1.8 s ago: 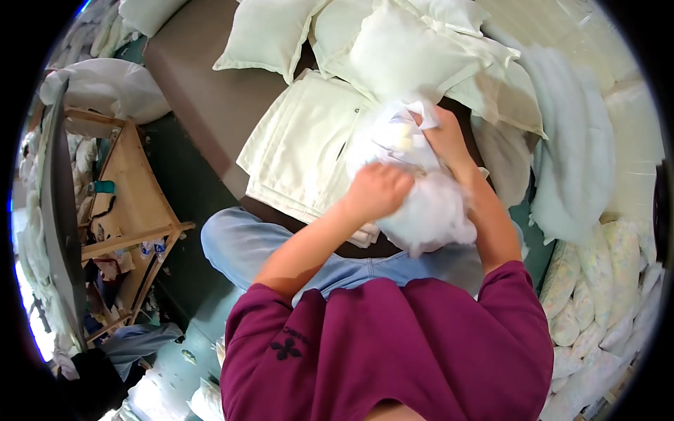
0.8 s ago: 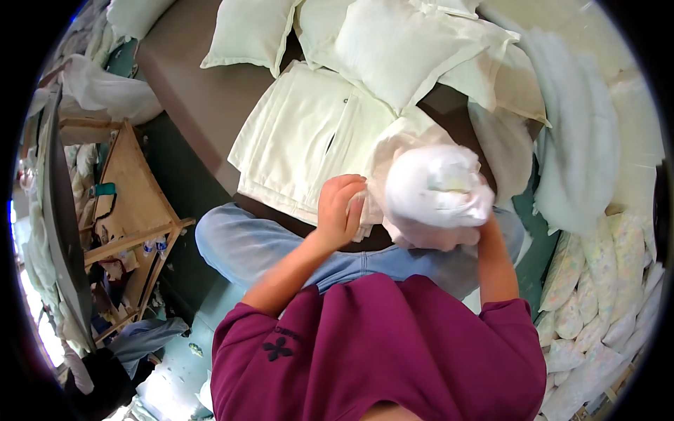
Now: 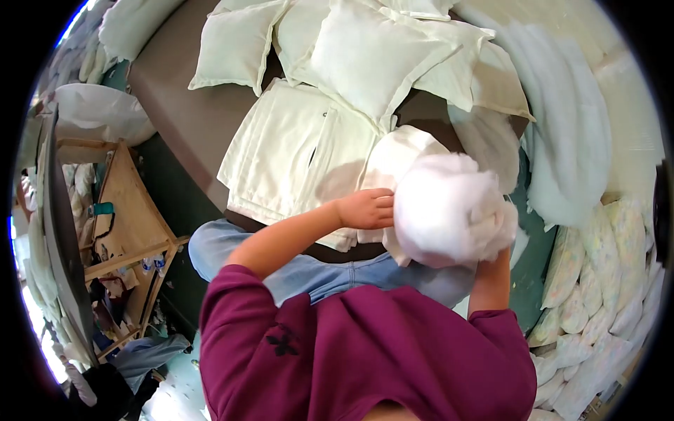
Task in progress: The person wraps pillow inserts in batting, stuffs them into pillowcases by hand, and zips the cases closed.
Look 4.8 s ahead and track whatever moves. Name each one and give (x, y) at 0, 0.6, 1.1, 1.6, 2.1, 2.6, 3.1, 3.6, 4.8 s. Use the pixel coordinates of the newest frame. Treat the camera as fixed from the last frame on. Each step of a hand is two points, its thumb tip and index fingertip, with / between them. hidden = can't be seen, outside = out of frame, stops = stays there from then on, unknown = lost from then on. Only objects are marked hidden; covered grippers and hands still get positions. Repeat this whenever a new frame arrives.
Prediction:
white batting-wrapped pillow insert: (451, 210) (416, 204) (388, 217) (331, 184) (318, 190) (325, 182) (310, 186) hidden (339, 187)
cream zippered pillowcase: (394, 168) (359, 176) (358, 175) (334, 183) (308, 192) (315, 189) (293, 182) (311, 177) (331, 162)
left hand: (383, 220)/(392, 219) (361, 225)/(378, 218) (380, 222)/(392, 220) (279, 235)/(280, 233) (297, 233)/(283, 212) (306, 217)/(284, 209) (307, 234)/(286, 226) (321, 208)/(298, 206) (374, 226)/(367, 203)
right hand: (480, 208)/(486, 186) (438, 195)/(439, 161) (403, 234)/(402, 223) (295, 205)/(299, 200) (340, 226)/(329, 204) (303, 225)/(301, 220) (319, 203)/(308, 180) (322, 160)/(324, 155) (368, 196)/(365, 179)

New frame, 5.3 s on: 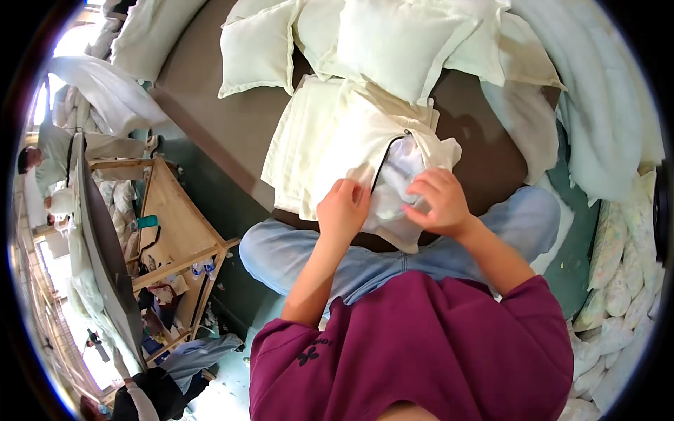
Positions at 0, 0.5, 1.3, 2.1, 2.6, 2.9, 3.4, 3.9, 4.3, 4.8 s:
white batting-wrapped pillow insert: (398, 181) (408, 170) (393, 198) (397, 169) (401, 171) (385, 172) (384, 183) (412, 187) (434, 191) (434, 192)
cream zippered pillowcase: (383, 163) (385, 159) (393, 169) (397, 177) (404, 168) (403, 168) (401, 175) (418, 180) (411, 179) (409, 182)
left hand: (369, 190)/(359, 191) (387, 171)/(382, 184) (413, 213)/(418, 226) (369, 176)/(352, 178) (374, 174)/(362, 179) (359, 163)/(353, 164) (368, 163)/(355, 169) (445, 203)/(431, 220) (423, 179)/(416, 196) (426, 190)/(410, 206)
right hand: (412, 206)/(413, 190) (371, 159)/(362, 170) (430, 195)/(432, 165) (379, 202)/(389, 198) (397, 209)/(404, 203) (390, 186)/(387, 176) (382, 202)/(381, 177) (414, 210)/(412, 189) (411, 240)/(416, 231) (396, 240)/(400, 242)

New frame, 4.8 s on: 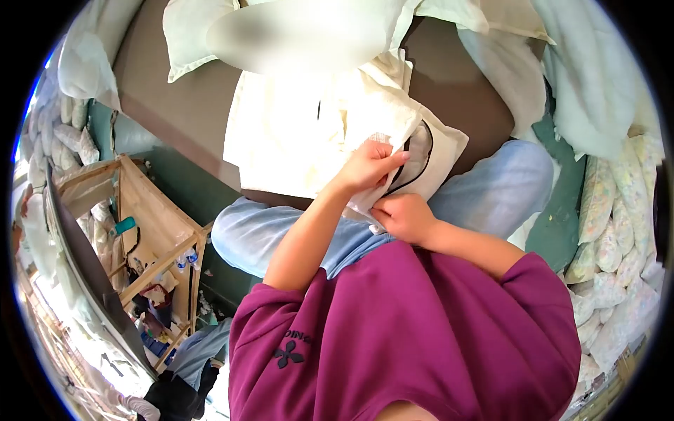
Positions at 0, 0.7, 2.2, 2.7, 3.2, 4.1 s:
white batting-wrapped pillow insert: (415, 155) (414, 131) hidden hidden hidden hidden
cream zippered pillowcase: (384, 145) (398, 147) (405, 142) (404, 144) (373, 137) (332, 114)
left hand: (405, 154)/(388, 173) (396, 149)/(382, 154) (426, 128)/(428, 126) (403, 207)/(409, 202) (306, 177)/(292, 159) (314, 147)/(278, 126)
right hand: (376, 212)/(380, 213) (406, 155)/(411, 154) (425, 120)/(427, 128) (436, 119)/(433, 114) (423, 117)/(413, 95) (368, 135)/(378, 91)

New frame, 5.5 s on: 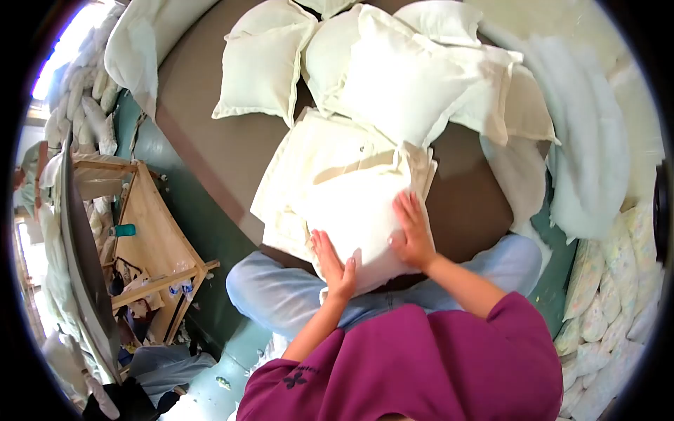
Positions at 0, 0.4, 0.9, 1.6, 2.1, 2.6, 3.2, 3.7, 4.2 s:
cream zippered pillowcase: (363, 221) (356, 218) (374, 240) (336, 287) (374, 247) (373, 255) (368, 254) (386, 271) (328, 274)
cream flanged pillow: (405, 80) (405, 80) (405, 80) (405, 137) (468, 206) (465, 211) (467, 209) (445, 198) (340, 178)
cream flanged pillow: (488, 93) (488, 93) (488, 93) (488, 93) (488, 93) (469, 81) (453, 139) (440, 112) (256, 118)
left hand: (353, 253)/(321, 228) (311, 184)/(293, 177) (298, 195)/(314, 200) (390, 282)/(351, 219) (444, 245)/(463, 214) (452, 242)/(454, 229) (442, 215)/(437, 179) (398, 184)/(394, 187) (257, 198)/(264, 204)
right hand: (390, 235)/(395, 201) (376, 186)/(386, 156) (457, 142)/(460, 137) (388, 258)/(393, 251) (455, 238)/(457, 233) (486, 91)/(488, 105) (444, 217)/(452, 216) (515, 155)/(515, 153) (499, 102)/(496, 92)

